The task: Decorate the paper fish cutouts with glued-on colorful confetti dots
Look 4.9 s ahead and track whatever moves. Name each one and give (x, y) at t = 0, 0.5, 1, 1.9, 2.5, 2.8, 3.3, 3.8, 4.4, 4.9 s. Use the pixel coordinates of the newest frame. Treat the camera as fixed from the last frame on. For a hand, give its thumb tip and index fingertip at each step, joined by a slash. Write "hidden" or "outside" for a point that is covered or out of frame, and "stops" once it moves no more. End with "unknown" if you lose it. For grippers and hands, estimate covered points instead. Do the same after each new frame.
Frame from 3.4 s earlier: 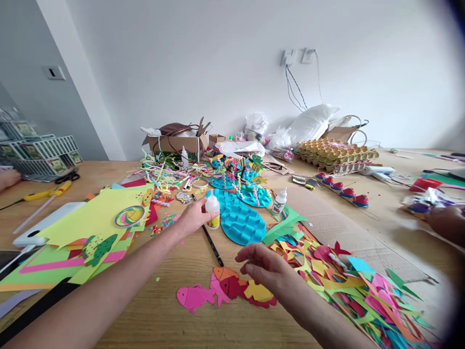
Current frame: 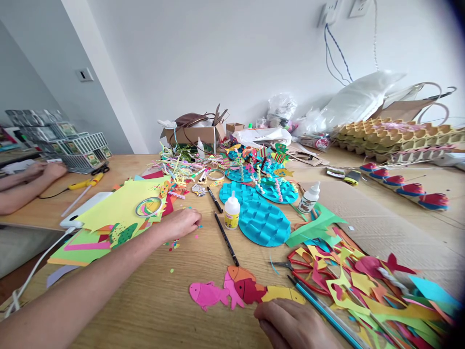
green confetti dot: hidden hidden hidden (203, 262) (210, 267) (213, 267) (214, 265) (214, 269) (213, 269) (209, 280)
left hand: (193, 225)/(195, 227) (194, 226)/(195, 228) (194, 224)/(194, 229) (205, 264)/(204, 256) (213, 269)/(210, 265) (213, 271)/(212, 267) (210, 269)/(212, 275) (209, 271)/(209, 277) (208, 270)/(208, 279) (181, 297)/(191, 304)

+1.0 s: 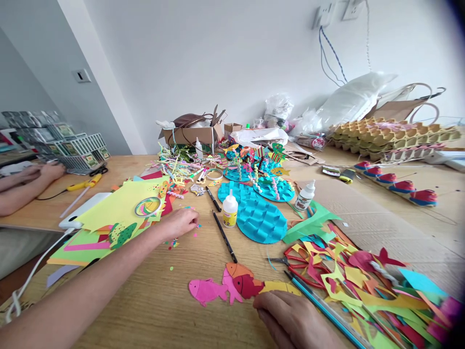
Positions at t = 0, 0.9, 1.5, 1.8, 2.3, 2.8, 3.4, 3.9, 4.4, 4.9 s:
green confetti dot: hidden (201, 258) (209, 263) (211, 263) (213, 261) (212, 265) (212, 266) (207, 276) hidden hidden
left hand: (193, 223)/(193, 228) (204, 260)/(202, 252) (211, 265)/(208, 262) (212, 267)/(211, 264) (209, 265)/(210, 271) (208, 267)/(208, 273) (207, 266)/(207, 275) (181, 293)/(190, 300) (179, 295)/(196, 297) (178, 296)/(195, 297)

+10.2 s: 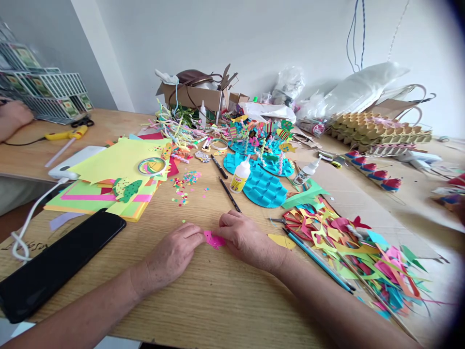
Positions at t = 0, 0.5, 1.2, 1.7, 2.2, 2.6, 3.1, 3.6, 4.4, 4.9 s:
left hand: (193, 242)/(210, 243) (193, 242)/(211, 242) (195, 241)/(212, 241) (193, 241)/(212, 242) (193, 243)/(212, 242) (193, 243)/(212, 242) (193, 242)/(212, 243) (186, 198)/(194, 198) (203, 187)/(205, 190) (206, 184)/(204, 187)
right hand: (221, 235)/(218, 242) (219, 238)/(218, 245) (218, 238)/(216, 247) (224, 233)/(218, 242) (223, 234)/(217, 242) (223, 236)/(219, 246) (224, 234)/(221, 243) (248, 252)/(234, 258) (255, 245)/(239, 246) (257, 245)/(244, 248)

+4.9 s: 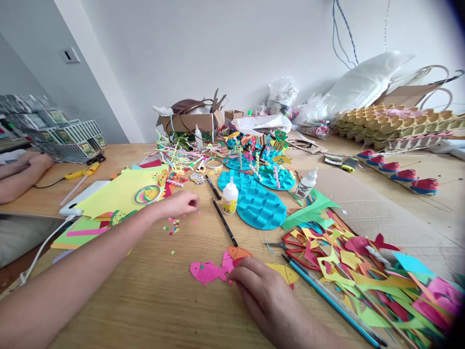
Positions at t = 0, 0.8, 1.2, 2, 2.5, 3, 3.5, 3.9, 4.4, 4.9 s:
blue confetti dot: hidden (205, 271) (203, 276) (201, 275) hidden hidden hidden (196, 279) stops
left hand: (195, 210)/(194, 213) (203, 272)/(201, 272) (204, 281)/(201, 282) (185, 281)/(199, 281) (183, 279)/(200, 280) (183, 280)/(198, 281) (182, 278)/(198, 280) (183, 280)/(199, 282) (183, 279)/(195, 283) (183, 280)/(194, 284)
right hand: (242, 283)/(228, 288) (217, 273)/(213, 276) (211, 279)/(208, 287) (206, 272)/(205, 278) (202, 271)/(205, 278) (201, 271)/(204, 277) (200, 270)/(205, 276) (200, 269)/(204, 272) (207, 281)/(207, 287) (210, 282)/(209, 289)

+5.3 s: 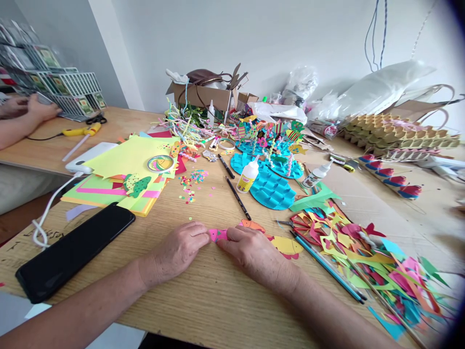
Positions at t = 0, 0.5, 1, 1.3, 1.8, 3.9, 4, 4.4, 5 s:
small confetti dot: hidden hidden hidden hidden hidden hidden (187, 175) (219, 209) (231, 233)
left hand: (207, 239)/(213, 246) (208, 240)/(213, 247) (208, 240)/(215, 245) (208, 241)/(216, 245) (208, 241)/(216, 245) (182, 174)/(181, 175) (187, 176)/(184, 176) (221, 210)/(215, 210) (233, 236)/(229, 237)

